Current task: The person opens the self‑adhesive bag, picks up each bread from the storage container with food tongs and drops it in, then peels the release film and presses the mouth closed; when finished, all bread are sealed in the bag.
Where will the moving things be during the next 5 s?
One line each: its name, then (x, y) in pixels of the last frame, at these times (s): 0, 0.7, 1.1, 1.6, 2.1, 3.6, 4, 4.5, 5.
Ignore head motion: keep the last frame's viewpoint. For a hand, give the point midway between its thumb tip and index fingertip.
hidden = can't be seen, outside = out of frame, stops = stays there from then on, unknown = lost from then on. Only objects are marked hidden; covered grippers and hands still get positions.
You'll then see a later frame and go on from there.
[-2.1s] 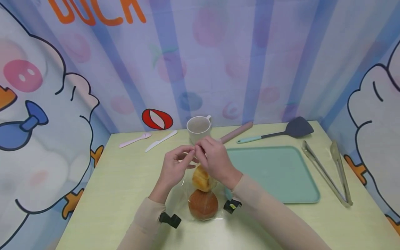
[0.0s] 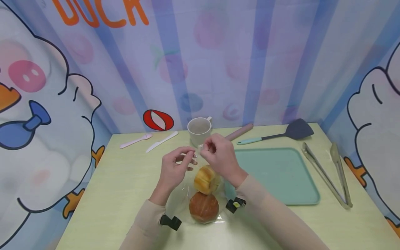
clear plastic bag with two bread rolls: (203, 190) (201, 187) (198, 184) (196, 182) (189, 178) (183, 176) stops
thin clear release film strip: (200, 148) (214, 145) (218, 141) (226, 138) (240, 132) (232, 136) (220, 148) (210, 165) (212, 178)
left hand: (195, 150) (182, 147) (178, 146) (174, 145) (162, 143) (155, 145) (159, 145) (161, 146) (157, 146)
right hand: (205, 145) (230, 132) (231, 133) (242, 126) (255, 119) (244, 130) (230, 141) (211, 155) (213, 172)

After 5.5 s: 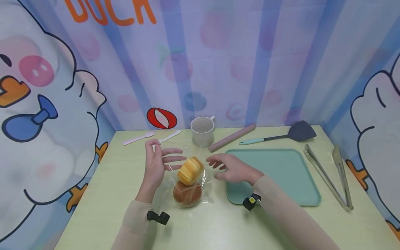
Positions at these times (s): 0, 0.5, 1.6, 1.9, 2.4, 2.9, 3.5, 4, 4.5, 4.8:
clear plastic bag with two bread rolls: (188, 177) (187, 177) (189, 177) (189, 177) (189, 177) (189, 177) (189, 178) (194, 176) (198, 172) (199, 171)
thin clear release film strip: (212, 178) (211, 197) (211, 181) (214, 190) (217, 211) (224, 214) stops
left hand: (164, 142) (161, 143) (166, 142) (166, 142) (165, 142) (166, 142) (167, 143) (173, 145) (172, 146) (172, 149)
right hand: (210, 165) (212, 192) (211, 173) (216, 180) (211, 203) (205, 194) (212, 142) (214, 142) (219, 143) (221, 146)

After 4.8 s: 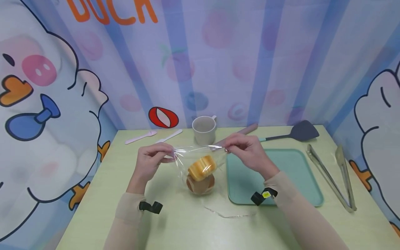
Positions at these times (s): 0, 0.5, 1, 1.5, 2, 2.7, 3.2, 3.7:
clear plastic bag with two bread rolls: (201, 170) (201, 170) (200, 168) (194, 168) (193, 173) (192, 169) (198, 171) (201, 179)
left hand: (174, 148) (172, 148) (177, 148) (176, 144) (181, 144) (173, 140) (176, 135) (181, 145)
right hand: (222, 145) (226, 148) (222, 149) (214, 144) (191, 147) (208, 149) (213, 136) (213, 147)

